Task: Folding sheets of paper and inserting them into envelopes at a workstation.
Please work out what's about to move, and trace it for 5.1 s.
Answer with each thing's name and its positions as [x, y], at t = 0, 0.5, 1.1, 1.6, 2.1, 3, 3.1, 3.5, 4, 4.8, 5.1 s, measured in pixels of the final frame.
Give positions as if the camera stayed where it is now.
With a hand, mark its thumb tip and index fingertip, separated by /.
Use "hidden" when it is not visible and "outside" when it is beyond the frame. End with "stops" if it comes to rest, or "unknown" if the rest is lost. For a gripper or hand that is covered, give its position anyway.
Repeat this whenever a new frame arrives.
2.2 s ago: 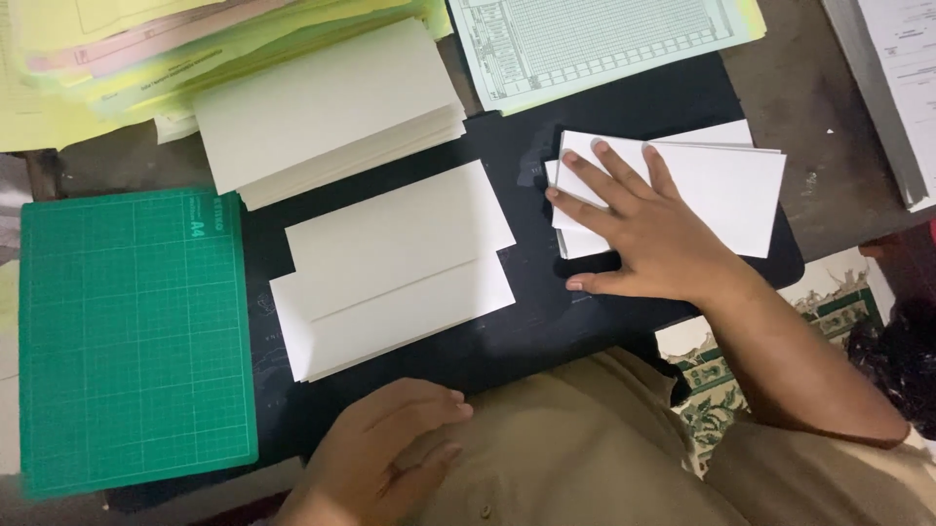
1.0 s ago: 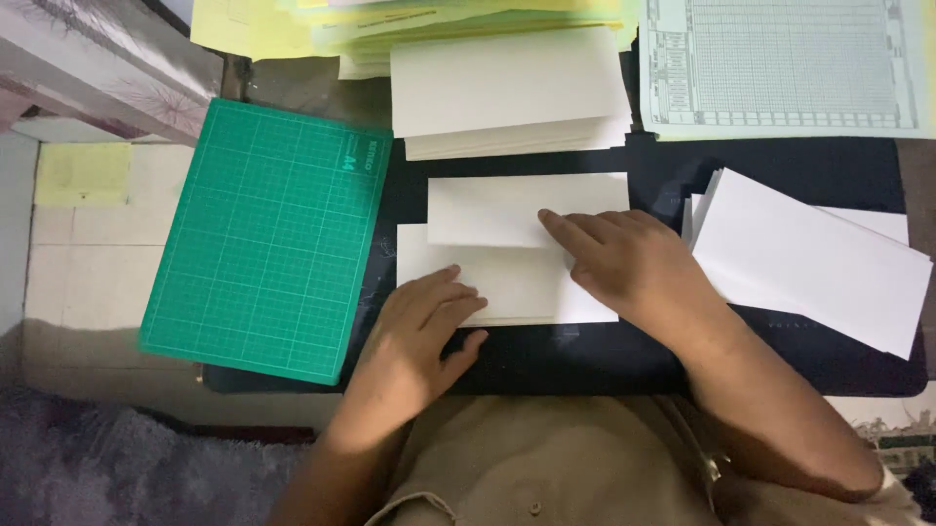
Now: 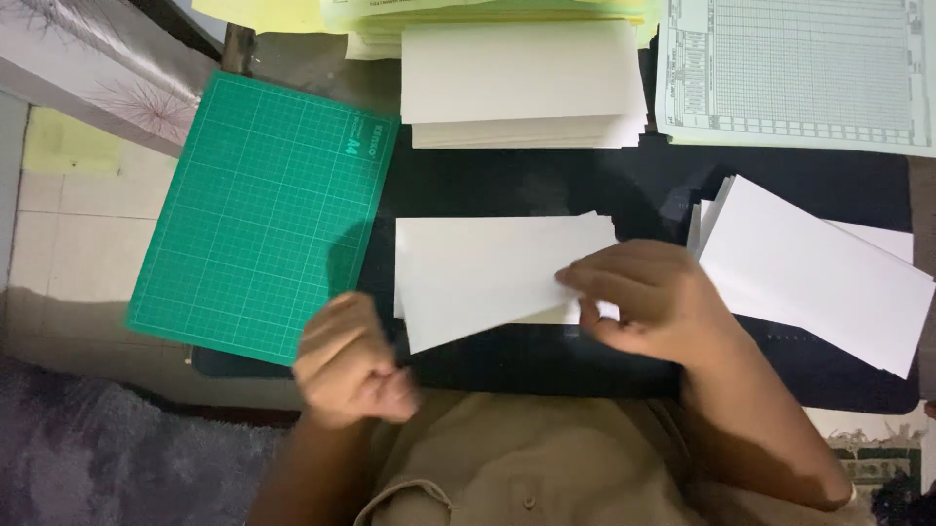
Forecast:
stack of white envelopes: [500, 266] [502, 270] [506, 300] [509, 322] [533, 317] [527, 304] [529, 306] [531, 296] [535, 299] stops
white envelope: [509, 281] [505, 284] [502, 313] [509, 329] hidden hidden hidden hidden hidden hidden hidden
left hand: [425, 361]/[397, 370] [469, 302]/[446, 239] [472, 337]/[441, 232] [473, 361]/[440, 278] [469, 332]/[446, 318] [459, 323]/[397, 261] [458, 322]/[407, 277] [452, 310]/[449, 302] [451, 312]/[444, 299] [439, 315]/[446, 307] [438, 316]/[446, 308]
right hand: [581, 296]/[567, 285] [554, 273]/[558, 223] [570, 355]/[553, 241] [566, 338]/[602, 232] [605, 312]/[628, 254] [617, 313]/[638, 302] [622, 314]/[645, 305] [617, 304]/[641, 307] [616, 318]/[626, 323] stops

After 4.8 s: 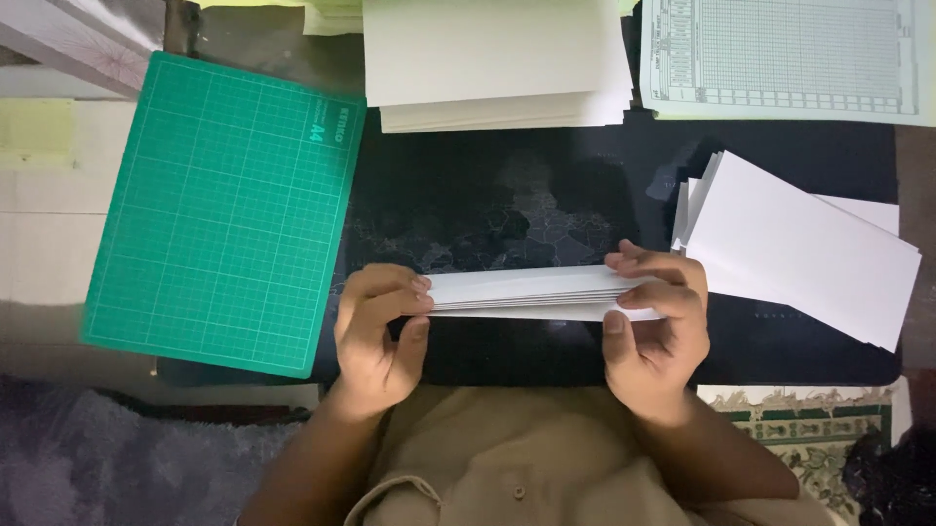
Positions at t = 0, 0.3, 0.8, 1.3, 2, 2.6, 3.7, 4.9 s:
white envelope: hidden hidden hidden hidden hidden hidden [520, 272] [502, 203]
left hand: [419, 314]/[428, 305] [419, 315]/[427, 306] [417, 312]/[430, 304] [417, 312]/[430, 306] [416, 313]/[429, 306] [418, 311]/[430, 306] [444, 317]/[418, 303] [434, 314]/[435, 305]

